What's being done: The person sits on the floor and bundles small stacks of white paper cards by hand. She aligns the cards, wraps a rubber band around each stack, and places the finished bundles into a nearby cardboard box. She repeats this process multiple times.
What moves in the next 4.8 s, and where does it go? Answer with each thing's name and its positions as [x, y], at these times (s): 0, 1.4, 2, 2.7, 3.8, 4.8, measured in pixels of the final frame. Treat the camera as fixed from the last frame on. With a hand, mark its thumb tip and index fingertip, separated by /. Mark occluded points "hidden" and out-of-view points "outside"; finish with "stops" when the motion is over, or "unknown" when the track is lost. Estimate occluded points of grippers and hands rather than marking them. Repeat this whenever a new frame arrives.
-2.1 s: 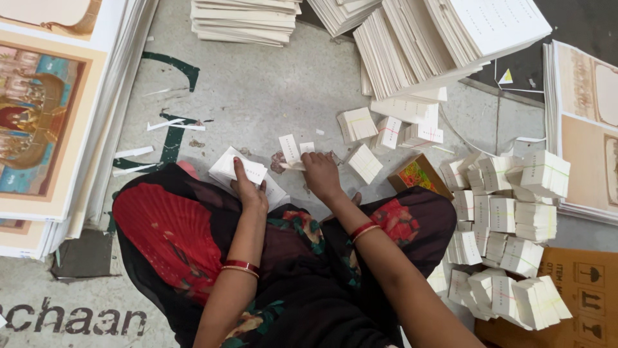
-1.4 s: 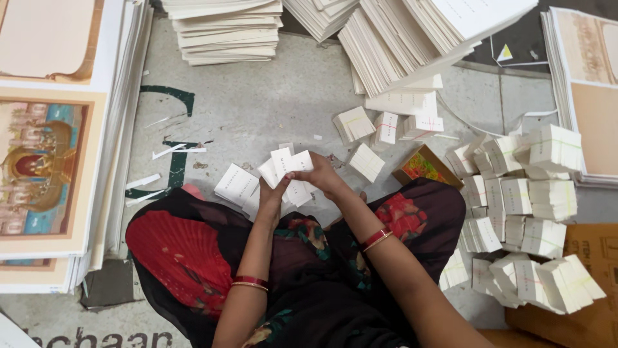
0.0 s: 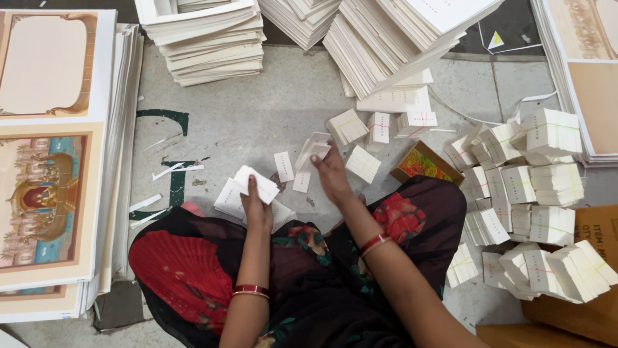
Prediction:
thick stack of white cards: [257, 184] [305, 174] [312, 180] [306, 178] [309, 183] hidden
left hand: [252, 177]/[251, 172] [322, 197]/[299, 157] [325, 203]/[306, 158] [321, 204]/[295, 157] [323, 207]/[307, 161] [317, 215]/[319, 179]
right hand: [310, 154]/[314, 138] [318, 196]/[317, 169] [330, 165]/[321, 160] [306, 179]/[315, 150] [326, 163]/[310, 159] [311, 221]/[306, 188]

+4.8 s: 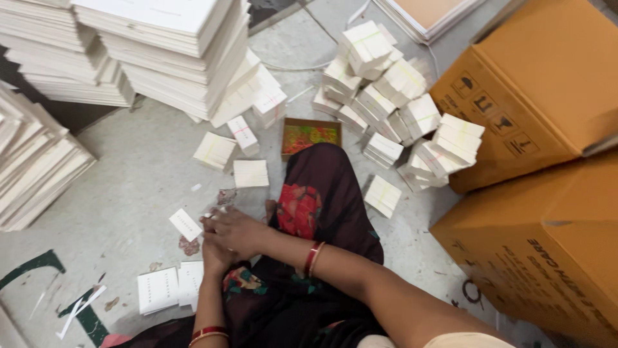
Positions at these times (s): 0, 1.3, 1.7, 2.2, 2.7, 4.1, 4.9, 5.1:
thick stack of white cards: hidden [211, 230] [223, 222] [223, 212] [210, 253] [238, 241] [239, 271] [253, 270]
left hand: [243, 244]/[218, 215] [222, 231]/[213, 222] [232, 223]/[224, 217] [233, 215]/[224, 202] [220, 286]/[212, 231] [247, 267]/[236, 231] [237, 307]/[244, 253] [257, 302]/[253, 254]
right hand: [231, 259]/[205, 236] [304, 121]/[299, 116] [308, 126]/[305, 124] [305, 100]/[304, 100] [215, 180]/[216, 182] [237, 207]/[237, 205] [244, 227]/[242, 235] [256, 209]/[260, 215]

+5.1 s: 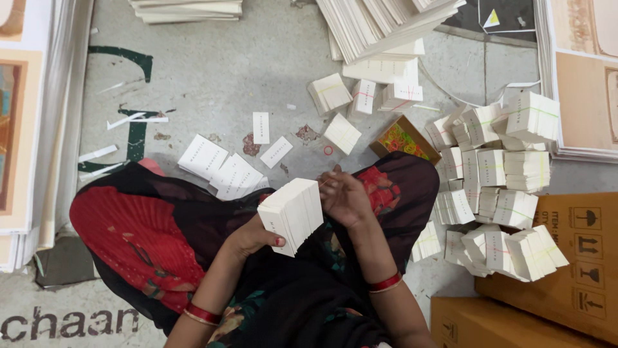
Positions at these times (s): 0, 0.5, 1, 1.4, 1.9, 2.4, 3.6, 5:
thick stack of white cards: [291, 216] [306, 229] [278, 214] [276, 218] [297, 253] [306, 227] [306, 211] [281, 191]
red rubber band: hidden [302, 193] [309, 207] [315, 206] hidden hidden [297, 223] [275, 199]
left hand: [280, 242]/[296, 203] [307, 249]/[311, 213] [256, 231]/[285, 205] [253, 245]/[292, 200] [281, 282]/[304, 216] [310, 262]/[294, 187] [320, 244]/[291, 183] [296, 214]/[257, 173]
right hand: [333, 174]/[333, 181] [319, 191]/[302, 197] [346, 187]/[346, 205] [412, 172]/[360, 187] [359, 169]/[301, 205] [317, 205]/[314, 191] [333, 214]/[338, 207] [288, 226]/[293, 224]

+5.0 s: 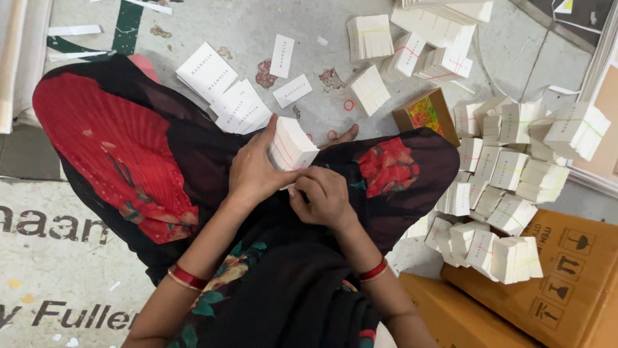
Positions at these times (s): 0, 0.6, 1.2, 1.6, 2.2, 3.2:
thick stack of white cards: [292, 145] [293, 121] [290, 108] [291, 100] stops
red rubber band: [284, 152] [283, 128] hidden hidden hidden hidden
left hand: [303, 174]/[270, 117] [291, 151]/[277, 89] [287, 129]/[288, 69] [298, 112]/[305, 85] [292, 111]/[304, 79] [293, 114]/[305, 88]
right hand: [294, 186]/[300, 185] [291, 142]/[316, 110] [302, 125]/[304, 90] [303, 112]/[307, 85] [303, 116]/[303, 84] [292, 114]/[301, 94]

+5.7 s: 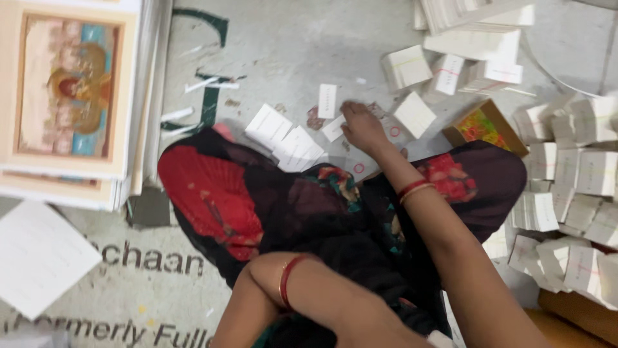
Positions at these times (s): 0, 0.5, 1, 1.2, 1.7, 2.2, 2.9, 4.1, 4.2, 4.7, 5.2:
thin packet of white cards: [327, 101] [332, 94] [341, 95] [347, 107] [355, 122] [354, 116] [352, 124] [328, 129] [334, 120] [340, 118] [338, 135]
thin packet of white cards: [334, 129] [334, 129] [363, 117] [353, 114] [352, 121] [352, 115] [349, 123] [324, 126] [330, 117] [337, 117] [339, 134]
small stack of white cards: [268, 127] [268, 127] [268, 127] [268, 127] [268, 127] [268, 127] [280, 138] [325, 129] [333, 121] [342, 118] [337, 136]
right hand: [343, 128]/[341, 111] [346, 134]/[352, 116] [370, 116]/[375, 110] [359, 113]/[361, 109] [358, 126]/[362, 117] [352, 120]/[357, 112] [352, 128]/[356, 115] [336, 135]/[342, 125] [343, 129]/[351, 124] [347, 122]/[352, 115] [350, 135]/[339, 125]

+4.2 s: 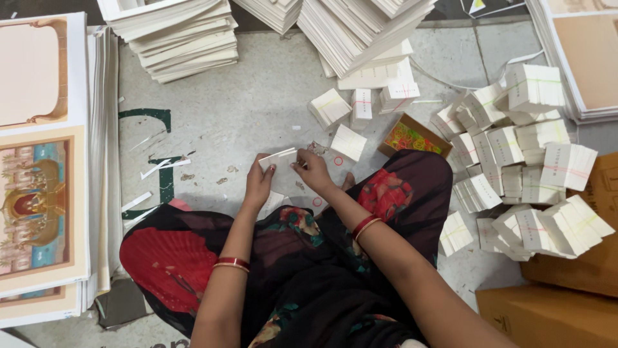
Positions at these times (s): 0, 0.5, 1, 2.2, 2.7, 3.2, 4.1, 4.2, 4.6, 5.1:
thin packet of white cards: [279, 159] [284, 156] [286, 170] [290, 168] [292, 160] [226, 170] [193, 167] [195, 167] [205, 163] [227, 172]
thin packet of white cards: [279, 159] [284, 156] [288, 170] [292, 167] [292, 160] [226, 170] [194, 167] [196, 167] [206, 163] [228, 172]
small stack of white cards: [276, 159] [285, 156] [284, 171] [289, 169] [293, 160] [227, 170] [195, 167] [197, 167] [207, 163] [228, 172]
fanned bunch of white cards: [273, 202] [273, 202] [273, 202] [273, 202] [273, 202] [273, 202] [240, 188] [241, 172] [247, 163] [263, 162]
left hand: [273, 165]/[272, 159] [279, 164]/[279, 157] [281, 169]/[286, 164] [278, 158]/[278, 150] [296, 164]/[289, 150] [226, 160]/[219, 155] [187, 162]/[181, 153] [189, 163]/[181, 154] [201, 158]/[200, 153] [228, 165]/[215, 166]
right hand: [288, 164]/[294, 157] [291, 157]/[293, 150] [294, 166]/[283, 161] [295, 166]/[293, 157] [297, 163]/[294, 152] [287, 179]/[285, 167] [268, 199]/[239, 179] [264, 188]/[242, 157] [265, 180]/[257, 144] [266, 177]/[279, 143]

